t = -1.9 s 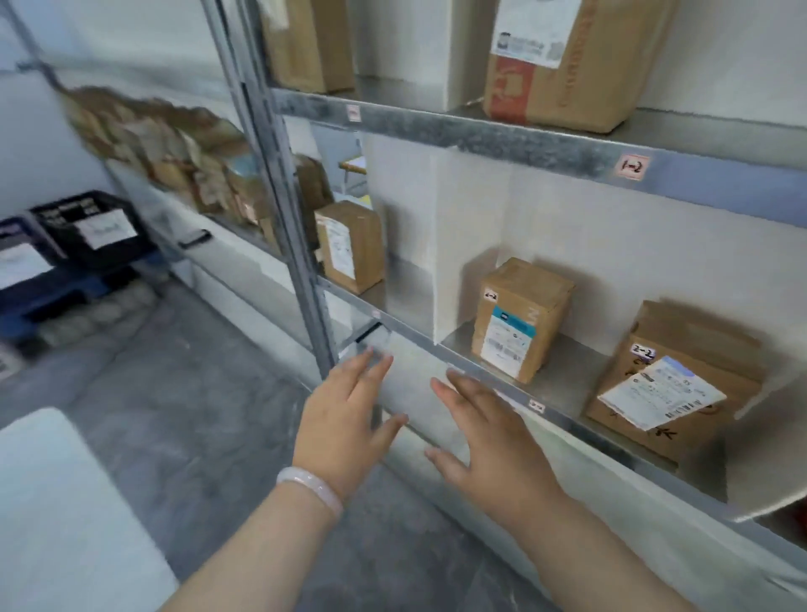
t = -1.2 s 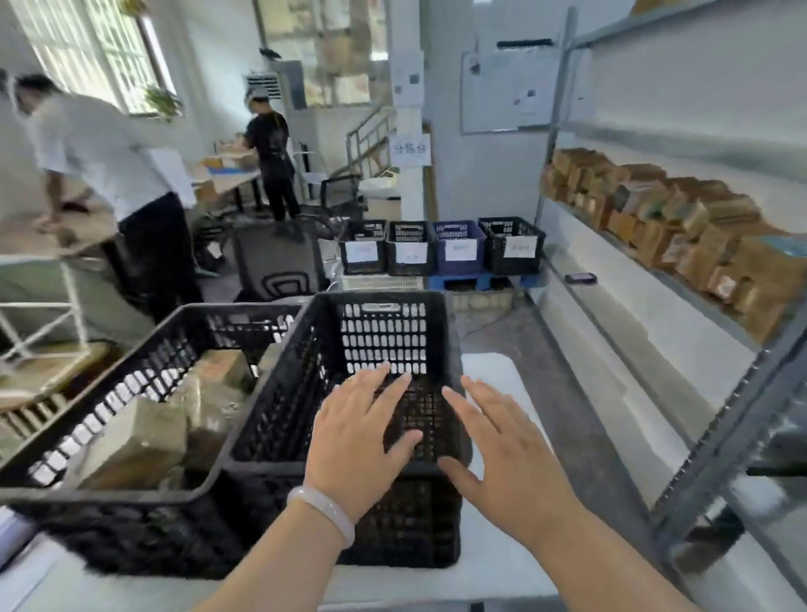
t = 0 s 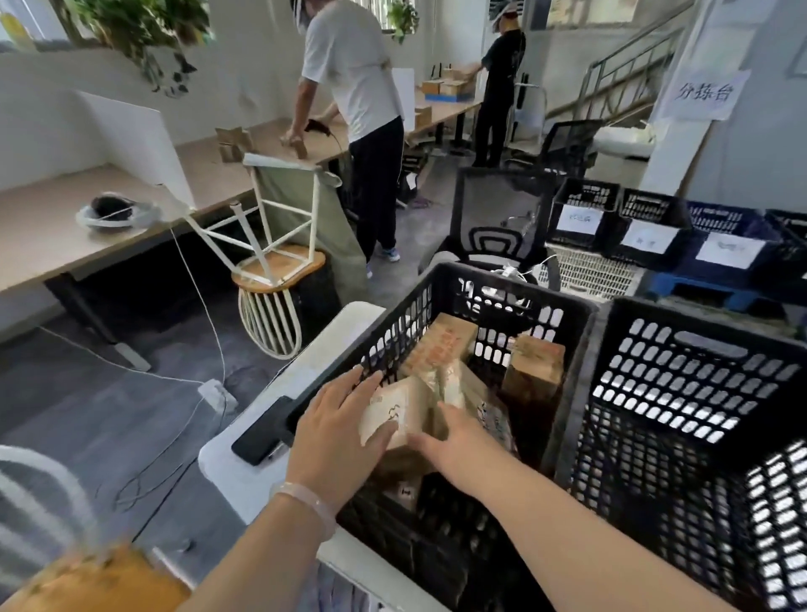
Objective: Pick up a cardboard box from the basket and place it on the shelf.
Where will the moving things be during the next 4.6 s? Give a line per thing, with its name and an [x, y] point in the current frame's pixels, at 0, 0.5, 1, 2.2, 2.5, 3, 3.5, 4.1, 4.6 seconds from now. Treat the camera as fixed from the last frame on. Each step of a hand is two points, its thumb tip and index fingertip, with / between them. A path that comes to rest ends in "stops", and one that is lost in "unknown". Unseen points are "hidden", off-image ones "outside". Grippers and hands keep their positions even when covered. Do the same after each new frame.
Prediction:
cardboard box marked 3753: [401, 421] [416, 380] [490, 361] hidden hidden hidden hidden hidden hidden
left hand: [393, 422]/[377, 373] [362, 389]/[341, 342] [467, 368]/[427, 303] unknown
right hand: [403, 429]/[435, 397] [456, 374]/[482, 367] [527, 415]/[576, 394] unknown

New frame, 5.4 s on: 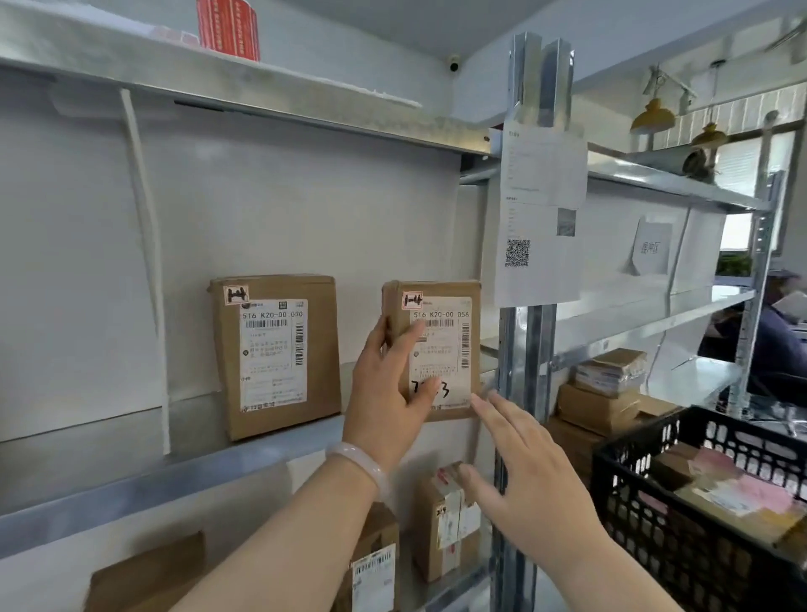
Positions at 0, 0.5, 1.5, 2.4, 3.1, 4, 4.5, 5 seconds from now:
cardboard box marked 3753: [435, 348] [426, 340] [418, 333] stops
left hand: [435, 380]/[429, 323] [430, 367]/[425, 316] [370, 439]/[349, 394] unknown
right hand: [459, 462]/[475, 388] [482, 420]/[482, 363] [407, 489]/[388, 436] unknown

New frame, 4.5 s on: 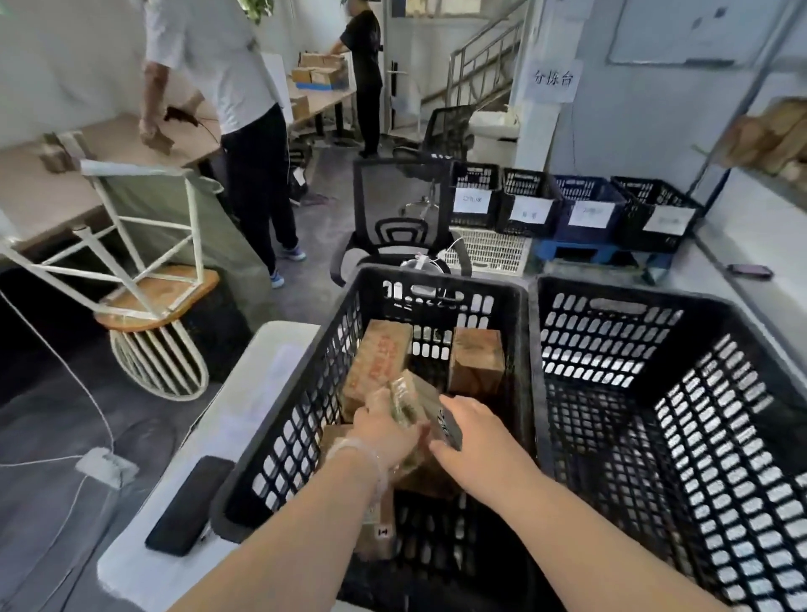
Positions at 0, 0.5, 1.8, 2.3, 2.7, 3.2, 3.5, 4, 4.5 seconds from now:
cardboard box marked 7786: [424, 429] [426, 411] [617, 327] outside hidden hidden hidden hidden hidden
left hand: [426, 422]/[385, 388] [409, 407]/[394, 348] [576, 338]/[546, 248] outside unknown
right hand: [427, 436]/[440, 388] [459, 405]/[464, 355] [685, 358]/[735, 312] outside unknown

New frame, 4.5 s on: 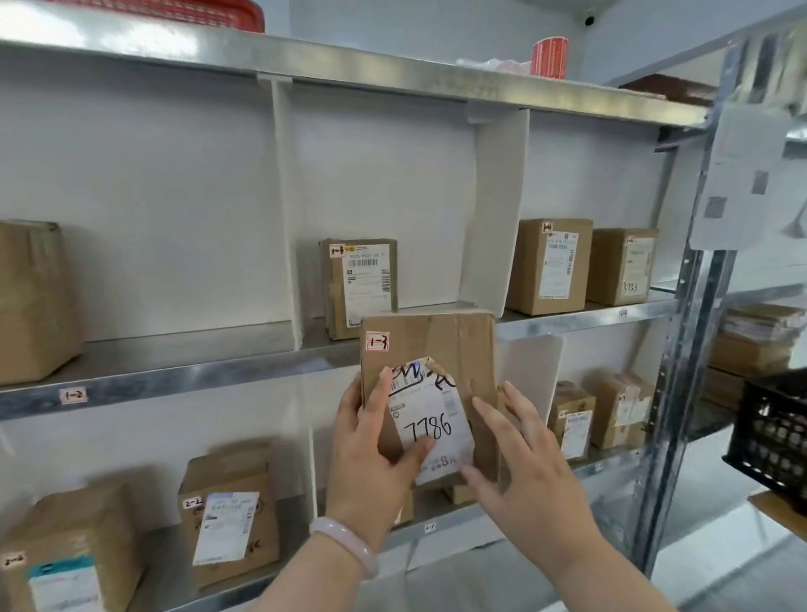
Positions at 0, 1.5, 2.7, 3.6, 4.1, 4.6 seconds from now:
cardboard box marked 7786: [429, 397] [455, 272] hidden hidden hidden hidden
left hand: [430, 440]/[392, 371] [455, 298]/[431, 252] unknown
right hand: [460, 469]/[477, 400] [493, 325]/[497, 287] outside unknown

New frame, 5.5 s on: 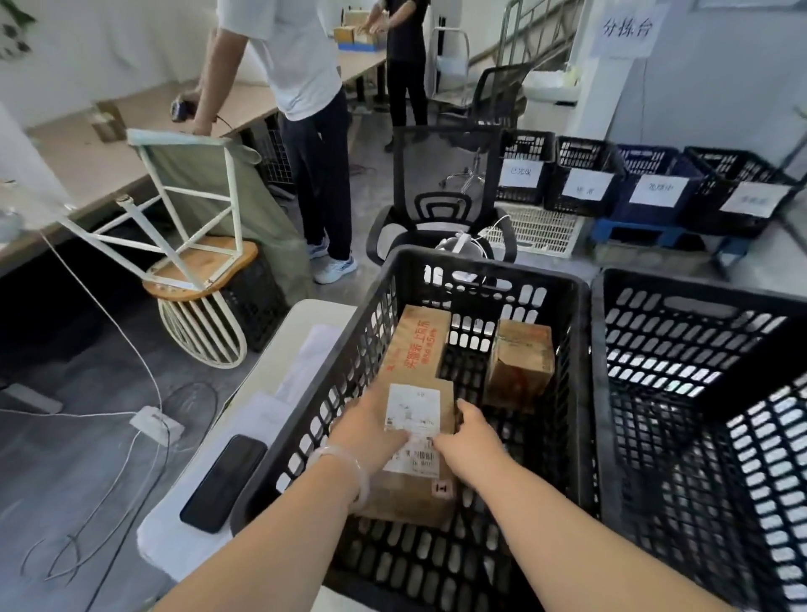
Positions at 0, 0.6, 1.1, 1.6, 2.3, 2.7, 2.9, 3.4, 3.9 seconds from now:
cardboard box with white label and 1-1 sticker: [410, 448] [489, 372] [548, 359] [591, 466] [777, 397] outside hidden hidden hidden
left hand: [398, 437]/[388, 384] [461, 357]/[430, 298] [508, 348]/[447, 306] [560, 439]/[554, 349] [705, 363]/[663, 292] outside unknown
right hand: [433, 433]/[458, 395] [523, 364]/[538, 320] [588, 416]/[619, 335] [627, 403]/[648, 305] [794, 406]/outside unknown

